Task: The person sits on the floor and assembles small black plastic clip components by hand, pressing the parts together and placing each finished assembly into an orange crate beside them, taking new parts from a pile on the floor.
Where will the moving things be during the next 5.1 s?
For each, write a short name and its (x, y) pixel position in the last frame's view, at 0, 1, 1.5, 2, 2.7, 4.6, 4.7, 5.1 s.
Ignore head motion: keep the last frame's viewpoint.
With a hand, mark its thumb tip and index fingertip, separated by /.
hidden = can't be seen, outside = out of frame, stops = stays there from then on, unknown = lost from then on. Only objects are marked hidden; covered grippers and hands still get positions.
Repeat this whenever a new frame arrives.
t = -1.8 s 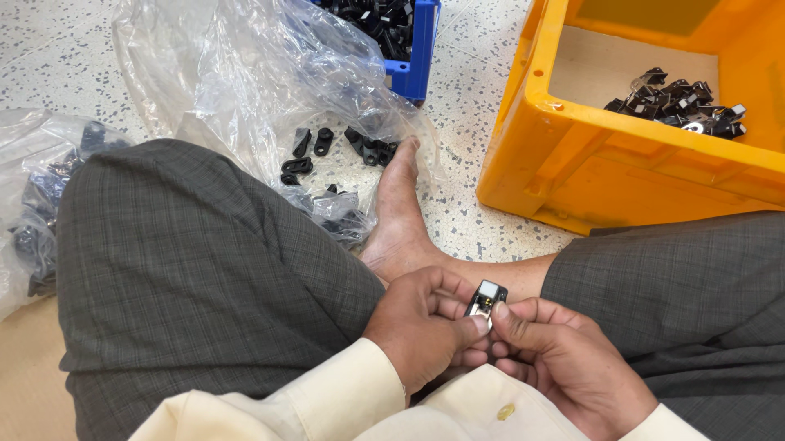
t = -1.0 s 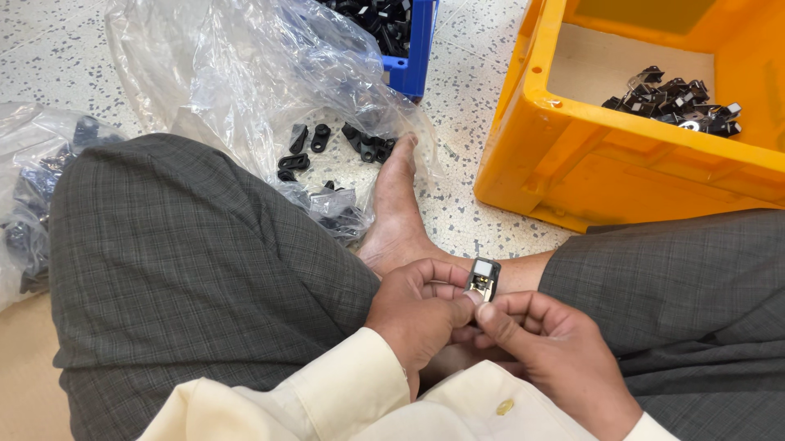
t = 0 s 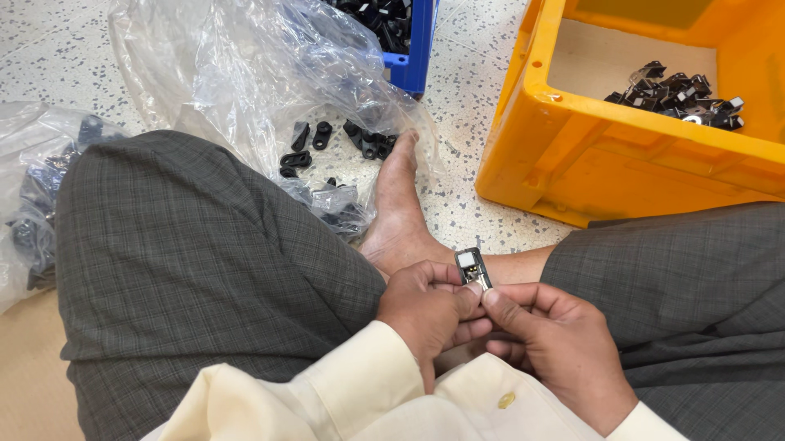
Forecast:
black and metal clip assembly: (472, 271) (484, 281) (479, 272) (486, 279) (489, 277) hidden hidden hidden
black plastic clip cover: (296, 159) (296, 159) (296, 159) (296, 159) (296, 159) (328, 156) (334, 154) (433, 209)
metal and black clip insert: hidden hidden hidden hidden hidden hidden (587, 95) (681, 125)
left hand: (474, 293)/(465, 282) (481, 274)/(482, 269) (491, 276)/(481, 260) (489, 273)/(483, 267) (468, 268)/(463, 256) (331, 149)/(328, 143) (339, 145)/(335, 142) (430, 187)/(425, 187)
right hand: (492, 290)/(485, 294) (516, 284)/(503, 292) (513, 284)/(498, 294) (503, 291)/(485, 304) (520, 285)/(508, 279) (446, 120)/(416, 135) (535, 107)/(535, 85) (653, 131)/(636, 123)

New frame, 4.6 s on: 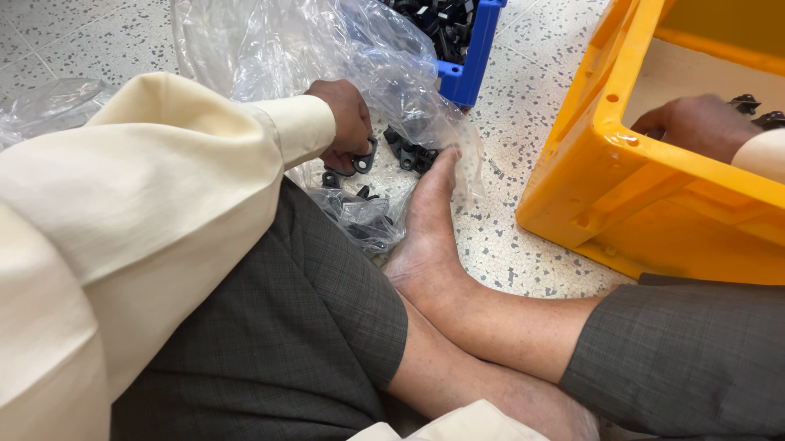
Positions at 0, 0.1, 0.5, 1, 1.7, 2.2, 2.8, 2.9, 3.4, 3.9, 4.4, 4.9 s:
black plastic clip cover: (364, 157) (371, 157) (466, 235) (493, 299) (516, 319) (505, 326) (508, 323) (508, 323) (511, 320) (499, 298) (532, 301) (514, 294)
metal and black clip insert: hidden (657, 126) (766, 171) (693, 291) (541, 288) (520, 301) (526, 278) (521, 276) (508, 285) (508, 279) (541, 272) (521, 270)
left hand: (369, 150)/(367, 142) (377, 147)/(374, 143) (466, 205)/(460, 204) (490, 273)/(476, 266) (499, 277)/(497, 284) (496, 274)/(500, 277) (498, 298)/(522, 273) (507, 296)/(518, 261) (489, 310)/(491, 290) (492, 309)/(493, 267) (532, 307)/(525, 273) (513, 297)/(512, 256)
right hand: (493, 139)/(459, 147) (594, 132)/(597, 106) (730, 174)/(711, 161) (680, 303)/(684, 263) (544, 299)/(554, 278) (517, 310)/(533, 283) (534, 292)/(532, 277) (536, 290)/(529, 279) (534, 291)/(530, 285) (531, 289)/(517, 295) (562, 283)/(546, 290) (541, 301)/(536, 288)

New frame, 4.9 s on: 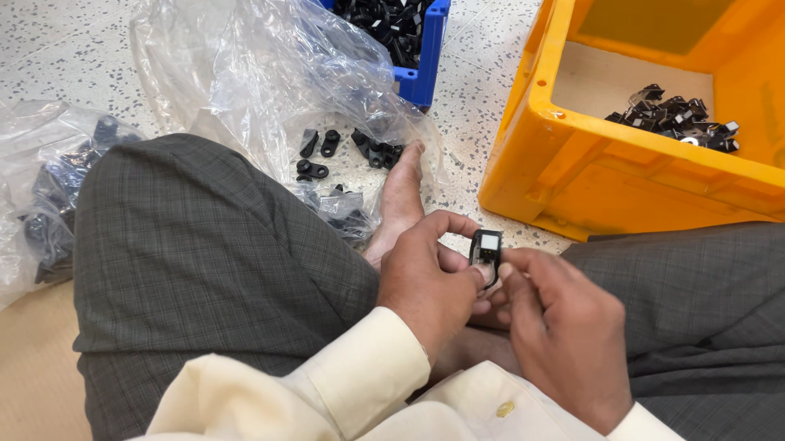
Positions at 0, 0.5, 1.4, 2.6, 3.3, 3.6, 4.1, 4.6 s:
metal and black clip insert: (488, 249) (487, 253) (465, 258) (495, 257) (479, 250) (492, 258) (495, 263) (492, 256)
left hand: (484, 275)/(480, 239) (487, 278)/(480, 244) (489, 276)/(458, 252) (483, 258)/(486, 272) (471, 251)/(468, 269) (482, 252)/(485, 271) (489, 270)/(486, 270) (477, 280)/(467, 257)
right hand: (509, 274)/(503, 263) (507, 272)/(496, 276) (513, 274)/(504, 271) (508, 275)/(496, 282) (515, 276)/(504, 272) (514, 263)/(501, 265) (521, 251)/(505, 258) (525, 252)/(516, 260)

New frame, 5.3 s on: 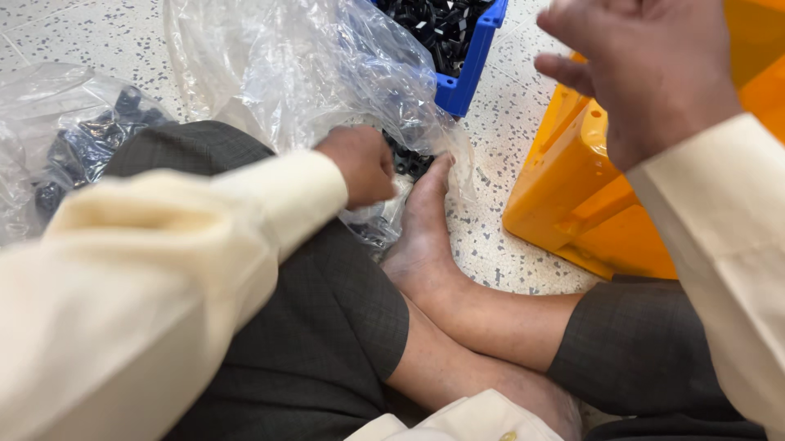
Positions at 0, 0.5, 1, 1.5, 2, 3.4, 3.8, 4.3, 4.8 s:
black plastic clip cover: hidden hidden (356, 166) (465, 164) (495, 310) (490, 310) (490, 307) (491, 301) (492, 296)
metal and black clip insert: hidden hidden hidden (777, 126) (573, 280) (505, 299) (493, 310) (508, 289) (494, 287)
left hand: (387, 192)/(380, 188) (330, 176)/(329, 152) (344, 176)/(334, 155) (466, 163)/(463, 163) (481, 307)/(495, 292) (482, 297)/(471, 293) (477, 298)/(479, 292) (487, 291)/(498, 276) (475, 304)/(475, 276)
right hand: (559, 32)/(566, 19) (548, 118)/(512, 120) (478, 146)/(428, 152) outside/(767, 124) (596, 287)/(594, 268) (500, 310)/(520, 286) (487, 319)/(497, 291) (510, 299)/(508, 291) (508, 298)/(508, 293)

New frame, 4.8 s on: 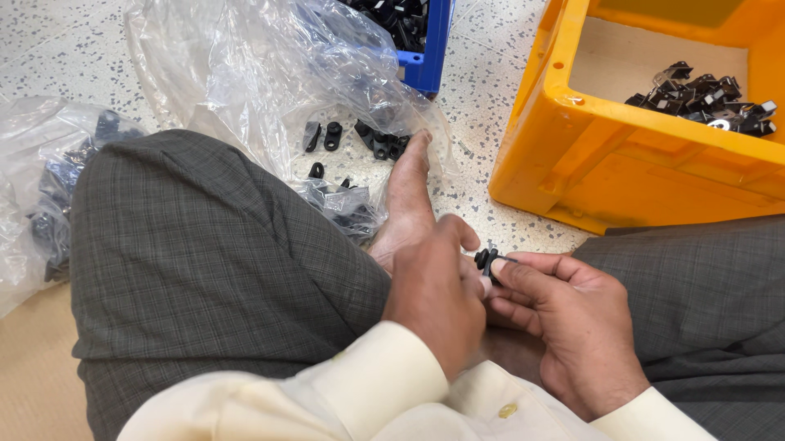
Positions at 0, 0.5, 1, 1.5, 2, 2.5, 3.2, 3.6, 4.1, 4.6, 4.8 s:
black plastic clip cover: (485, 266) (469, 265) (490, 273) (482, 277) (481, 272) (476, 257) (486, 258) (495, 256) (509, 257) (500, 252) (504, 253)
metal and black clip insert: (493, 260) (477, 253) (495, 257) (484, 275) (486, 262) (474, 250) (486, 264) (498, 261) (510, 255) stops
left hand: (474, 278)/(471, 250) (470, 281)/(458, 244) (488, 286)/(475, 246) (476, 293)/(480, 247) (480, 287)/(478, 251) (480, 274)/(460, 241) (497, 270)/(481, 256) (497, 262)/(493, 258) (491, 257)/(490, 259) (483, 252)/(483, 253) (492, 261)/(489, 256)
right hand: (508, 268)/(508, 263) (506, 260)/(502, 258) (520, 260)/(509, 272) (504, 283)/(508, 278) (506, 277)/(494, 280) (499, 280)/(492, 276) (526, 257)/(517, 259) (521, 262)/(512, 270) (517, 267)/(514, 272) (512, 269)/(500, 275) (511, 266)/(499, 274)

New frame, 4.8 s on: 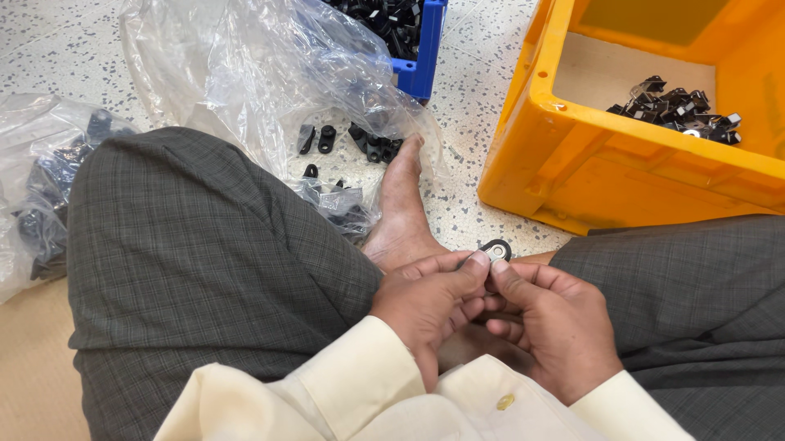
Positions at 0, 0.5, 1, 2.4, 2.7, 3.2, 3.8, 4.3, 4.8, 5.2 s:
black plastic clip cover: hidden hidden hidden hidden hidden hidden (425, 176) (466, 247) (473, 254) (481, 268)
metal and black clip insert: hidden hidden hidden hidden hidden hidden (688, 121) (638, 262) (616, 271) (612, 280)
left hand: (481, 262)/(478, 258) (468, 260)/(475, 268) (477, 266)/(478, 268) (337, 195)/(338, 188) (347, 207)/(348, 195) (351, 190)/(345, 173) (408, 197)/(409, 173) (457, 259)/(454, 221) (471, 250)/(463, 238) (479, 257)/(472, 249)
right hand: (499, 267)/(488, 276) (508, 269)/(496, 274) (501, 274)/(500, 272) (428, 82)/(371, 119) (431, 158)/(345, 183) (435, 153)/(344, 178) (664, 139)/(636, 106) (634, 258)/(628, 236) (612, 281)/(614, 249) (610, 297)/(616, 254)

